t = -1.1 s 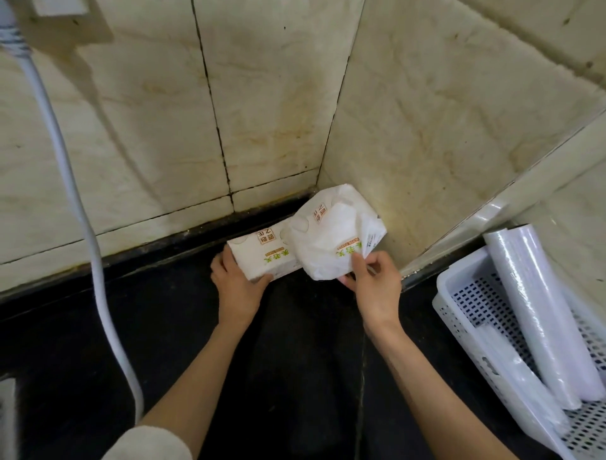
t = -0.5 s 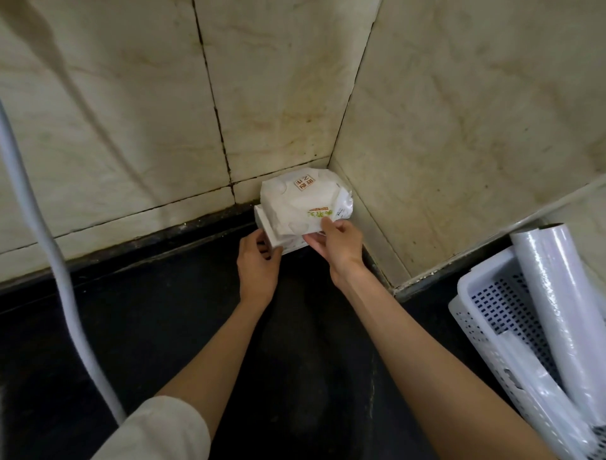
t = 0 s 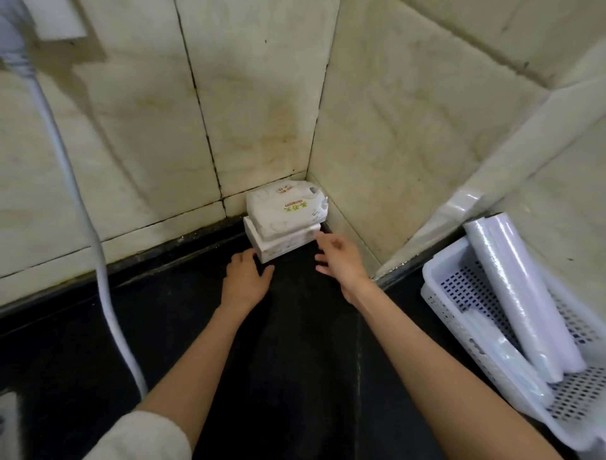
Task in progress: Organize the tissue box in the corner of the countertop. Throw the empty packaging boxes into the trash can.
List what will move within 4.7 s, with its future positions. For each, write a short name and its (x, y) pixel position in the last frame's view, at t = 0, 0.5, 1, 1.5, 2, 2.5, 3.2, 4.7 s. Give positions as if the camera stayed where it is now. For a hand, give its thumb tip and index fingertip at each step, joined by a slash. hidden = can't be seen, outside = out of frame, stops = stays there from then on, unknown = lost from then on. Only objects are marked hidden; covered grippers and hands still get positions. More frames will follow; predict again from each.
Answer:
left hand: (272, 264)/(253, 248) (444, 396)/(446, 353) outside outside outside outside unknown
right hand: (318, 233)/(313, 237) (521, 430)/(526, 392) outside outside outside outside unknown

